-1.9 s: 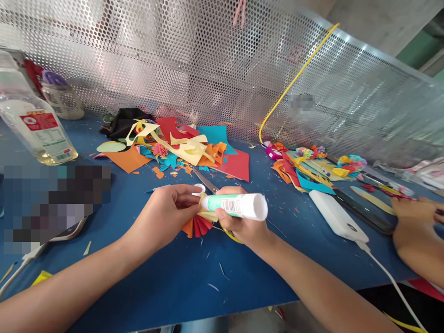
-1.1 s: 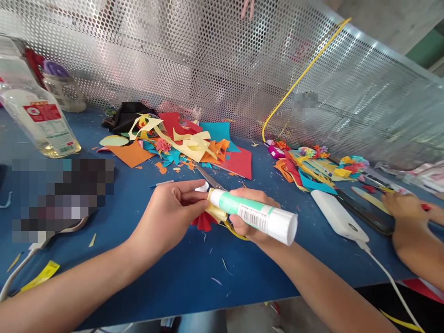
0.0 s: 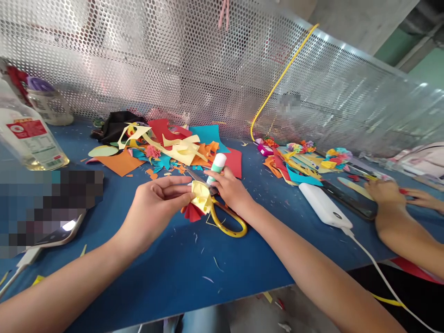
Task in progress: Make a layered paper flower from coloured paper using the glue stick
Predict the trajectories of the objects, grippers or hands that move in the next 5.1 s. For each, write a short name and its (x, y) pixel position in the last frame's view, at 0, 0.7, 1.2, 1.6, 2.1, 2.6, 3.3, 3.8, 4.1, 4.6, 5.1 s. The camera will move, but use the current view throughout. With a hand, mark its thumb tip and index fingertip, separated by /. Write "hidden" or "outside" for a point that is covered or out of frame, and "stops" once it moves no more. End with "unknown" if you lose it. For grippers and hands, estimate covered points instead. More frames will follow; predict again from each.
yellow, red and orange folded paper flower: (198, 201) (199, 205) (199, 212) (199, 218) (197, 213) (200, 218) (201, 205) (201, 205) (201, 211) (200, 193) (209, 187)
left hand: (198, 192)/(193, 181) (198, 198)/(197, 187) (200, 204)/(201, 199) (200, 210)/(197, 206) (197, 206)/(200, 206) (201, 210)/(197, 213) (199, 205)/(202, 202) (198, 203)/(203, 204) (202, 208)/(198, 210) (192, 198)/(196, 196) (195, 211)/(210, 199)
right hand: (217, 182)/(205, 171) (208, 198)/(203, 191) (205, 203)/(205, 209) (203, 207)/(201, 214) (203, 206)/(203, 208) (203, 208)/(203, 214) (209, 197)/(209, 202) (207, 200)/(206, 205) (204, 205)/(203, 210) (218, 188)/(204, 174) (222, 193)/(218, 160)

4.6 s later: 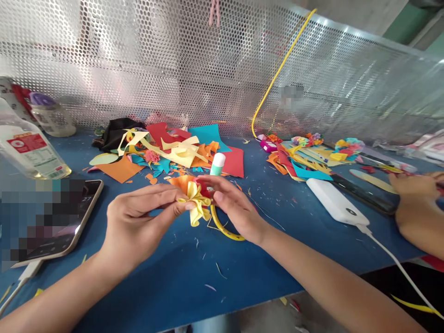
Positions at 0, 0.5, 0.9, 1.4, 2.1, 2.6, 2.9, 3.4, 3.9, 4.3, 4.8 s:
yellow, red and orange folded paper flower: (195, 198) (204, 191) (206, 195) (203, 196) (202, 205) (198, 198) (197, 198) (196, 199) (201, 200) (202, 193) (199, 196)
left hand: (187, 203)/(190, 201) (192, 216)/(205, 204) (190, 205)/(193, 196) (192, 206)/(197, 195) (196, 211)/(195, 210) (193, 205)/(191, 202) (187, 203)/(196, 198) (188, 201)/(190, 197) (191, 205)/(197, 199) (197, 216)/(201, 200) (190, 206)/(194, 190)
right hand: (214, 192)/(200, 178) (218, 197)/(213, 162) (218, 201)/(209, 166) (216, 186)/(209, 173) (210, 192)/(205, 187) (207, 199)/(218, 192) (207, 198)/(219, 193) (207, 199)/(215, 194) (211, 189)/(214, 189) (215, 182)/(214, 187) (210, 193)/(204, 185)

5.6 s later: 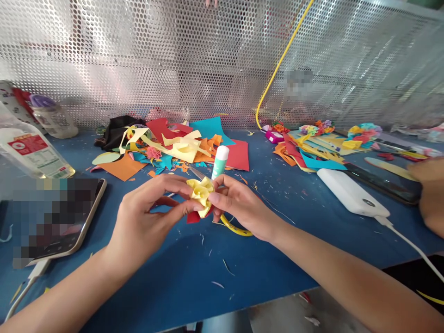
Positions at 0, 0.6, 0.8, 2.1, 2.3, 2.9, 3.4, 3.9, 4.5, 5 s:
yellow, red and orange folded paper flower: (201, 197) (199, 209) (199, 215) (197, 224) (199, 223) (199, 200) (205, 204) (204, 215) (197, 217) (202, 199)
left hand: (195, 204)/(192, 192) (193, 203)/(205, 196) (197, 207)/(207, 205) (201, 215)/(197, 222) (201, 215)/(198, 223) (195, 209)/(199, 205) (201, 218)/(203, 209) (200, 209)/(203, 209) (201, 207)/(197, 209) (201, 202)/(204, 209)
right hand: (208, 196)/(212, 194) (211, 206)/(212, 194) (208, 209)/(209, 206) (204, 213)/(203, 221) (205, 213)/(202, 221) (209, 194)/(200, 175) (216, 207)/(206, 172) (210, 202)/(209, 206) (203, 239)/(199, 238) (212, 204)/(204, 204)

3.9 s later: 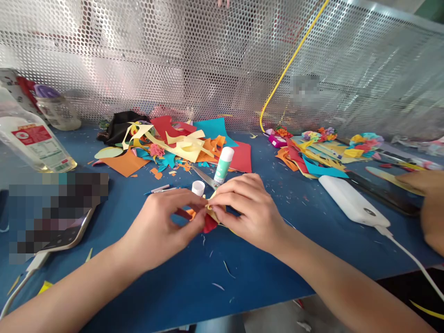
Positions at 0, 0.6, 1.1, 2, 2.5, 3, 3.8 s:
yellow, red and orange folded paper flower: (208, 216) (200, 217) (206, 199) (206, 208) (206, 211) (204, 217) (210, 213)
left hand: (204, 209)/(207, 210) (204, 207)/(199, 209) (206, 202)/(208, 209) (204, 210)/(211, 214) (204, 212)/(203, 222) (206, 218)/(204, 222) (204, 219)/(210, 218)
right hand: (215, 203)/(213, 207) (206, 240)/(201, 239) (216, 205)/(208, 204) (215, 204)/(210, 207) (213, 209)/(210, 211) (212, 212)/(209, 221) (215, 191)/(197, 198)

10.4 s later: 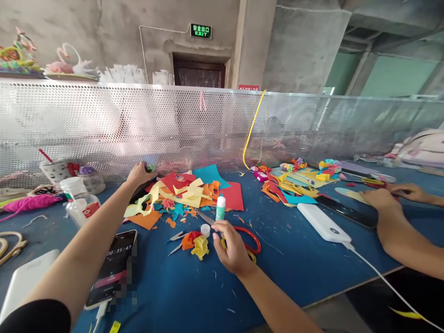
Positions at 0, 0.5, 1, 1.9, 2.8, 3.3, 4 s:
multicoloured paper flower ball: (149, 168) (181, 258) outside (178, 227) (196, 226) (196, 229) (194, 222)
left hand: (155, 167)/(153, 164) (192, 282)/(176, 223) (195, 317)/(205, 298) (161, 217)/(177, 208) (186, 227)/(189, 212) (193, 234)/(190, 212) (187, 228)/(185, 208)
right hand: (216, 237)/(210, 229) (221, 244)/(205, 224) (227, 314)/(206, 282) (199, 214)/(180, 213) (209, 214)/(194, 214) (209, 213)/(193, 215) (208, 213)/(196, 209)

